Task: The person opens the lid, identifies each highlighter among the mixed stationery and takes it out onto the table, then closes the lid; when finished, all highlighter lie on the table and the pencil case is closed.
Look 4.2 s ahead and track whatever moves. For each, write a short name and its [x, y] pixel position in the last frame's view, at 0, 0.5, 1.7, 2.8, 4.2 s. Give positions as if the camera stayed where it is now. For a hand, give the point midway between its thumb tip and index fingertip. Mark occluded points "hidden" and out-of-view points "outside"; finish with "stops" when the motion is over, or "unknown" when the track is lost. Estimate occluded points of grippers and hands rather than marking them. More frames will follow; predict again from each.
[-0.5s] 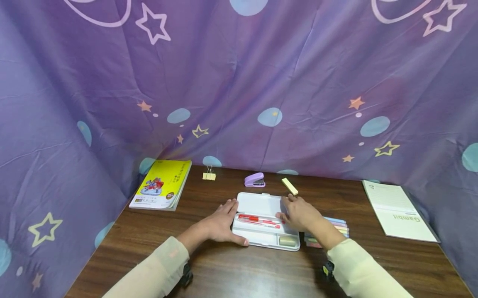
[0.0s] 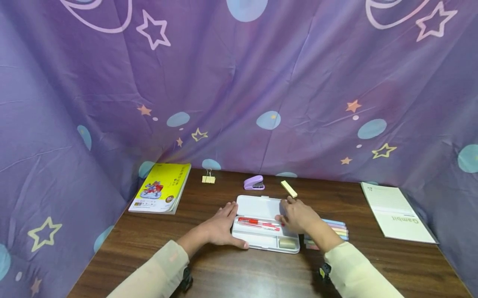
right hand: [284, 208] [284, 206] [283, 204] [287, 202] [268, 226]

